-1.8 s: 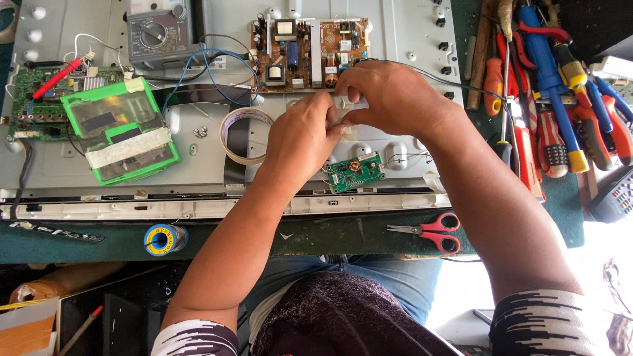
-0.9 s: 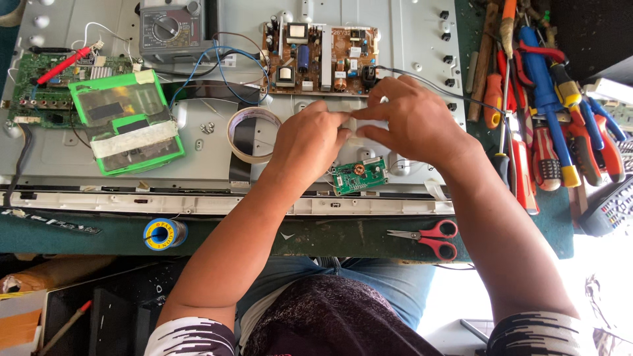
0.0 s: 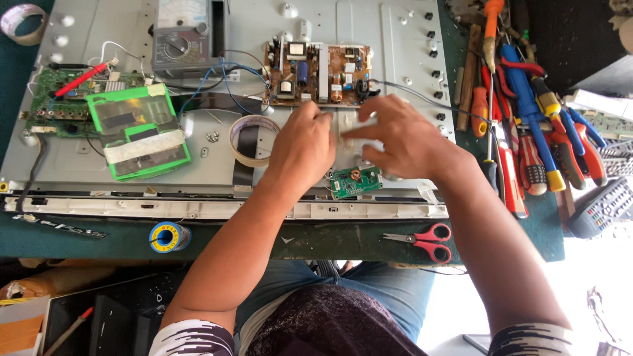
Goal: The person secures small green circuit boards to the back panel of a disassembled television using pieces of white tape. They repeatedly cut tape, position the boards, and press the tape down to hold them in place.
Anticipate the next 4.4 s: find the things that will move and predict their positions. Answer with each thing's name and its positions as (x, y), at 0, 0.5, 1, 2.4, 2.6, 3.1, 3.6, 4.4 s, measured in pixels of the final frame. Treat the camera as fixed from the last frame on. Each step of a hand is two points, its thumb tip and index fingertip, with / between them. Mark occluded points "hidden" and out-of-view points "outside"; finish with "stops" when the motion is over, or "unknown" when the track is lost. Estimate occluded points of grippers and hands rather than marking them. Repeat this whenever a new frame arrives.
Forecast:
small green circuit board with copper coil: hidden (406, 122) (410, 123) (376, 126) (374, 127) (374, 127) (373, 130) (370, 132)
left hand: (325, 130)/(325, 124) (339, 149)/(348, 137) (348, 151)/(359, 137) (351, 136)/(355, 120) (347, 133)/(352, 116) (349, 133)/(352, 120) (349, 134)/(351, 121) (340, 113)/(344, 101)
right hand: (364, 147)/(345, 140) (455, 118)/(432, 104) (419, 138)/(425, 110) (394, 140)/(396, 114) (397, 142)/(397, 115) (397, 141)/(397, 115) (396, 141)/(396, 117) (421, 119)/(414, 106)

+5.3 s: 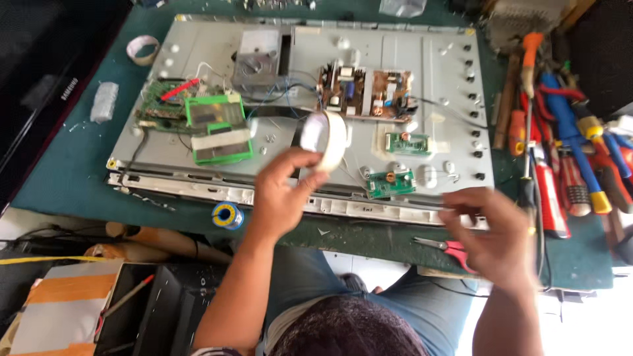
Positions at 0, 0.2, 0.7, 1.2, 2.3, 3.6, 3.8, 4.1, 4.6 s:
roll of white masking tape: (323, 141) (347, 163) (370, 185) (369, 187) (360, 252) (372, 205) (386, 196) (382, 199) (396, 199)
red utility knife: (549, 198) (549, 198) (549, 198) (549, 198) (549, 198) (590, 186) (465, 224) (433, 214) (436, 207)
left hand: (326, 175)/(320, 160) (352, 196)/(346, 184) (372, 213)/(373, 207) (373, 215)/(377, 209) (376, 256)/(384, 235) (379, 222)/(381, 181) (393, 214)/(397, 171) (392, 212)/(401, 173) (408, 209)/(421, 173)
right hand: (442, 213)/(447, 201) (400, 216)/(410, 194) (389, 206)/(395, 197) (397, 198)/(402, 200) (409, 228)/(417, 202) (585, 196)/(594, 184) (458, 239)/(457, 215) (438, 232)/(433, 207) (433, 224)/(428, 195)

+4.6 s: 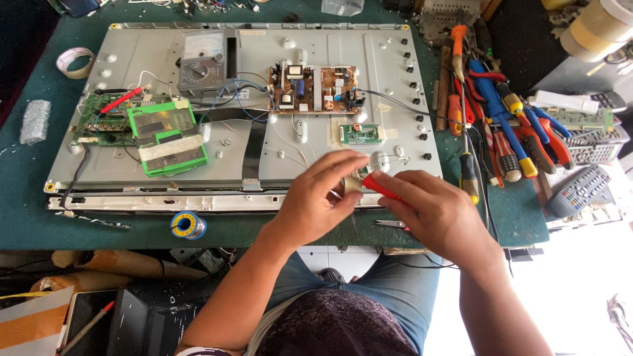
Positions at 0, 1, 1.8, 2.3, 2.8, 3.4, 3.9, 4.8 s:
roll of white masking tape: (350, 186) (268, 140) stops
red utility knife: (384, 187) hidden hidden (488, 186) stops
short piece of white tape: hidden (350, 146) (404, 100) (390, 104) (380, 101) (380, 102) (389, 118) (364, 142)
left hand: (360, 192)/(367, 157) (350, 180)/(342, 128) (346, 133)/(351, 127) (338, 136)/(341, 123) (337, 137)/(340, 128) (334, 142)/(350, 137) stops
right hand: (383, 203)/(376, 177) (442, 163)/(443, 149) (402, 114)/(413, 95) (389, 137)/(399, 100) (382, 140)/(388, 102) (381, 139)/(387, 100) (386, 127)/(389, 113) (364, 138)/(367, 133)

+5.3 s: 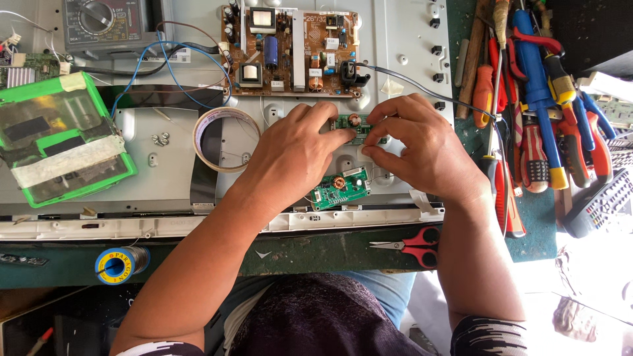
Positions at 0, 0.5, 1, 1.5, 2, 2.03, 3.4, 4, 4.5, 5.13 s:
left hand: (325, 148)/(345, 140) (328, 148)/(344, 140) (327, 147)/(344, 142) (326, 139)/(342, 144) (325, 136)/(341, 143) (326, 136)/(341, 143) (328, 137)/(343, 142) (328, 138)/(340, 144) (330, 139)/(340, 144) (318, 135)/(335, 110)
right hand: (365, 147)/(370, 142) (365, 146)/(369, 141) (369, 146)/(368, 124) (372, 178)/(361, 162) (371, 178)/(364, 153) (372, 177)/(366, 152) (369, 181)/(359, 143) (372, 185)/(364, 152) (377, 190)/(369, 156) (397, 148)/(387, 124)

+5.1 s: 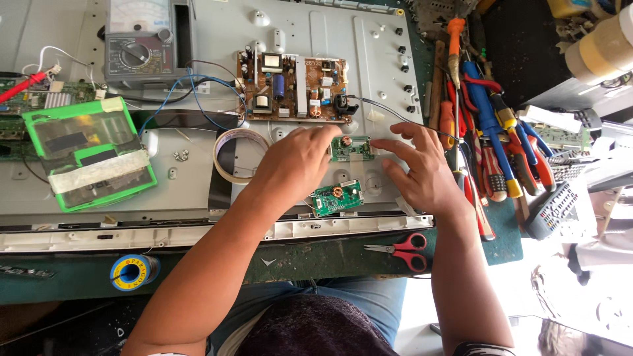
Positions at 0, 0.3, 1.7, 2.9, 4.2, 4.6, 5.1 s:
roll of white masking tape: (241, 155) (241, 155) (246, 149) (356, 221) (316, 233) (325, 230) (330, 233)
red utility knife: (479, 208) (479, 208) (479, 208) (479, 208) (482, 206) (497, 215) (386, 235)
left hand: (320, 152)/(334, 132) (312, 143)/(325, 120) (274, 186)/(271, 164) (365, 261)/(371, 245) (326, 251)/(327, 206) (333, 248)/(340, 203) (338, 247)/(345, 205)
right hand: (384, 163)/(375, 144) (384, 164)/(376, 141) (441, 172)/(439, 153) (388, 234)/(396, 238) (488, 233)/(489, 202) (477, 232)/(490, 214) (409, 238)/(391, 228)

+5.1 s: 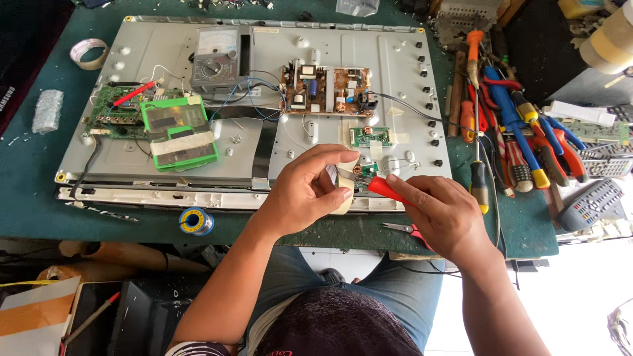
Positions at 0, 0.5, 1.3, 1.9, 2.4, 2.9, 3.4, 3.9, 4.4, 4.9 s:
roll of white masking tape: (341, 187) (304, 151) (288, 140) stops
red utility knife: (388, 189) (506, 164) (499, 177) (494, 185) (494, 185) (494, 185) (494, 185) (494, 185) (494, 185) hidden
short piece of white tape: hidden (320, 114) (388, 109) (390, 107) (384, 122) (385, 117) (394, 112) stops
left hand: (345, 192)/(351, 158) (313, 158)/(325, 112) (379, 140)/(386, 78) (347, 119)/(355, 88) (360, 136)/(363, 119) (360, 137)/(364, 125) (359, 138)/(363, 123) (346, 147)/(355, 114) (343, 137)/(356, 114) (346, 139)/(351, 121)
right hand: (409, 193)/(390, 179) (493, 177)/(519, 150) (448, 133)/(455, 117) (394, 103)/(399, 100) (392, 116)/(393, 119) (393, 112)/(394, 113) (398, 111)/(401, 111) (402, 114)/(406, 112) stops

